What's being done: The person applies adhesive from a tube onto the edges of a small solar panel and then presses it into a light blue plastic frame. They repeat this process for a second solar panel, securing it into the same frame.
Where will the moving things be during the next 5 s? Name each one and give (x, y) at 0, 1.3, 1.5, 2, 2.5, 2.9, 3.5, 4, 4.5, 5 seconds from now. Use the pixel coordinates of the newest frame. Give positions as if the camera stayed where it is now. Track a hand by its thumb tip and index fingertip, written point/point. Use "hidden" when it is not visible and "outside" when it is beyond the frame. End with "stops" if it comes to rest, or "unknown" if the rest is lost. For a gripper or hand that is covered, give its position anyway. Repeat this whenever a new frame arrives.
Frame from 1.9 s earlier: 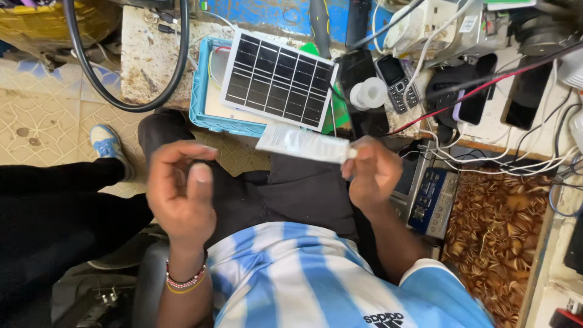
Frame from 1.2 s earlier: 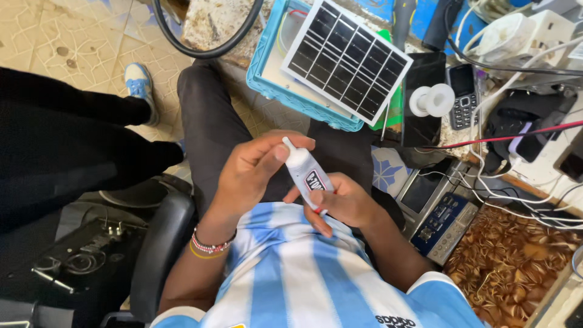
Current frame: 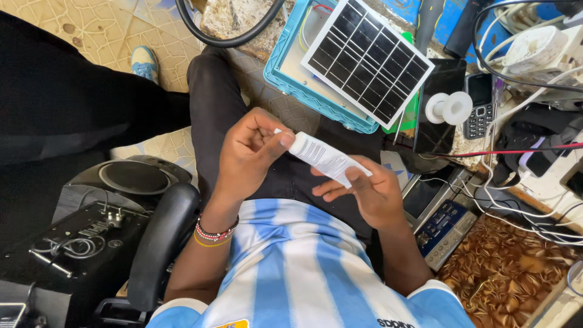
white adhesive tube: (326, 159) (342, 140) (317, 159) (353, 152) (359, 151) (415, 131) (386, 140) (422, 139) (415, 124) (386, 141)
small white-edged solar panel: (368, 62) (368, 62) (368, 62) (368, 62) (368, 62) (368, 62) (368, 62) (371, 59) (369, 55) (342, 74)
small white tube cap: (280, 133) (354, 96) (297, 118) (304, 144) (310, 150) (278, 83) (240, 3) (241, 5) (243, 6) (245, 8)
left hand: (288, 135)/(288, 128) (337, 162)/(328, 186) (309, 159)/(320, 137) (311, 142)/(306, 146) (317, 143)/(301, 171) (231, 65)/(251, 113) (258, 5)/outside (342, 68)/(320, 6) (340, 49)/(317, 26) (311, 70)/(290, 45)
right hand: (350, 168)/(329, 164) (341, 163)/(330, 188) (327, 170)/(335, 197) (367, 146)/(376, 134) (368, 147)/(364, 140) (436, 132)/(433, 128) (407, 137)/(402, 136) (444, 146)/(442, 133) (437, 127)/(433, 107) (409, 141)/(402, 126)

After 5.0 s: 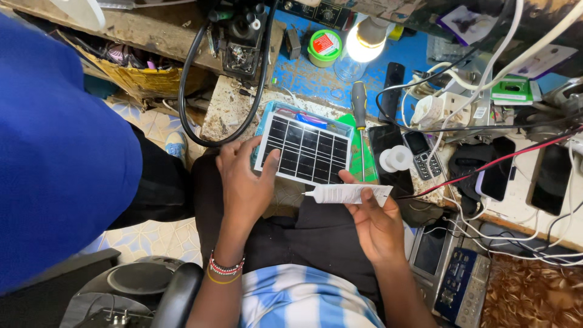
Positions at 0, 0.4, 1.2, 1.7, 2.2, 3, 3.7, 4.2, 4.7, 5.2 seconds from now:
white adhesive tube: (349, 194) (345, 197) (303, 113) (299, 110) (290, 112) (292, 112) (291, 115) (290, 116) (290, 115) (285, 122)
small white-edged solar panel: (303, 152) (290, 160) (287, 161) (287, 161) (287, 161) (287, 161) (286, 162) (295, 161) (321, 165) (319, 165)
left hand: (277, 153)/(262, 140) (252, 164)/(251, 148) (229, 186)/(239, 173) (257, 186)/(267, 186) (261, 186)/(268, 187) (262, 187)/(268, 187) (258, 173)/(268, 186) (269, 177)/(282, 192) (292, 177)/(305, 195) (293, 178)/(305, 195)
right hand: (365, 190)/(357, 180) (362, 192)/(351, 186) (316, 116)/(309, 106) (310, 113)/(306, 103) (301, 118)/(299, 105) (299, 114)/(297, 103) (298, 116)/(292, 104) (296, 116)/(292, 105) (295, 113)/(291, 104) (292, 120)/(286, 114)

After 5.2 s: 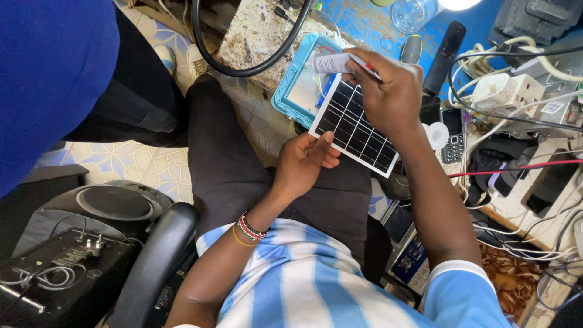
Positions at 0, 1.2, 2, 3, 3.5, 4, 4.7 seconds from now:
white adhesive tube: (342, 63) (340, 70) (338, 71) (325, 90) (320, 93) (322, 85) (333, 82)
right hand: (352, 63)/(345, 53) (353, 69)/(346, 59) (349, 69)/(342, 62) (336, 86)/(331, 81) (333, 89)/(324, 81) (326, 81)/(324, 73) (349, 74)/(333, 70)

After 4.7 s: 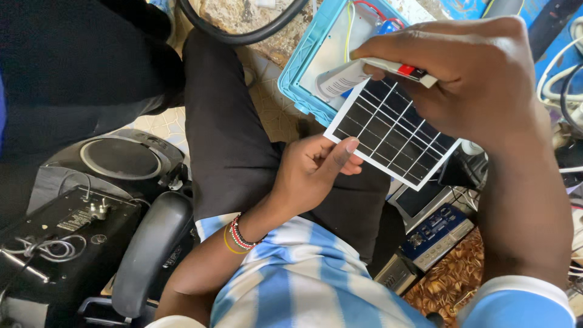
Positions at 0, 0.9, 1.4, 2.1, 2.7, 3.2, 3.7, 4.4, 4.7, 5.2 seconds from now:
white adhesive tube: (364, 71) (388, 68) (525, 108) (409, 132) (400, 118) (401, 114) (385, 105) (409, 110) stops
small white-edged solar panel: (397, 126) (401, 124) (396, 104) (400, 43) (385, 28) (374, 25) (369, 20) (362, 24) (359, 26) (356, 32)
left hand: (354, 142)/(357, 164) (360, 143)/(359, 165) (344, 110)/(350, 154) (287, 21)/(294, 60) (267, 3)/(273, 44) (271, 5)/(277, 45) (274, 4)/(281, 42) (273, 1)/(284, 44) outside/(283, 42) (270, 8)/(283, 44)
right hand: (393, 60)/(368, 54) (406, 69)/(382, 48) (541, 119)/(542, 107) (428, 132)/(431, 124) (412, 111)/(414, 104) (419, 103)/(410, 98) (417, 104)/(395, 88) (447, 116)/(418, 93) (442, 118)/(416, 92) (455, 114)/(416, 92)

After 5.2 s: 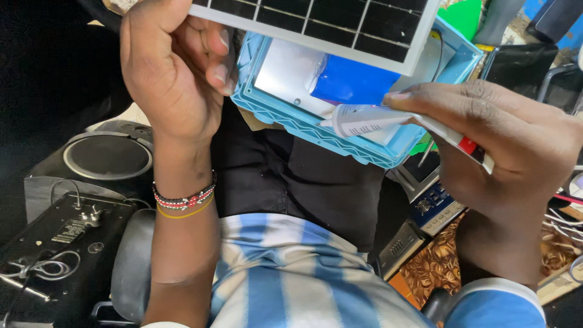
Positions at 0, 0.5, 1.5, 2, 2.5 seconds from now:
white adhesive tube: (396, 118) (410, 124) (435, 136) (453, 145) (447, 140)
small white-edged solar panel: (314, 15) (309, 16) (302, 15) (298, 12) (284, 5)
left hand: outside/(215, 47) outside/(203, 41) outside/(205, 31) outside/(197, 23) outside/(196, 22)
right hand: (456, 125)/(402, 97) (475, 133)/(413, 101) (505, 152)/(435, 111) (532, 168)/(449, 118) (520, 154)/(448, 119)

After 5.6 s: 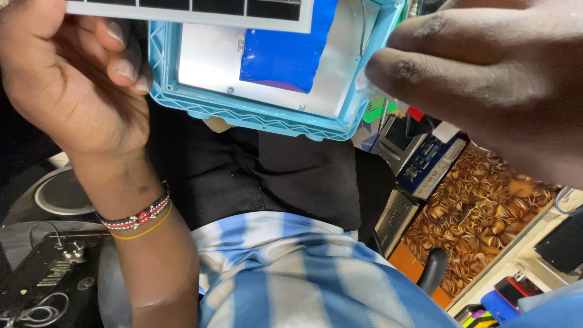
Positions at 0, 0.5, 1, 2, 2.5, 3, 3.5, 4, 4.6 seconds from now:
white adhesive tube: hidden (390, 88) (398, 65) hidden hidden (453, 11) (444, 59) (434, 45) (435, 39)
small white-edged solar panel: (189, 6) (190, 3) outside outside outside outside outside stops
left hand: outside/(91, 32) outside/(79, 22) outside/(95, 30) outside/(95, 28) outside/(94, 28) outside/(91, 27) outside/(94, 28) outside/(93, 32) outside/(94, 27)

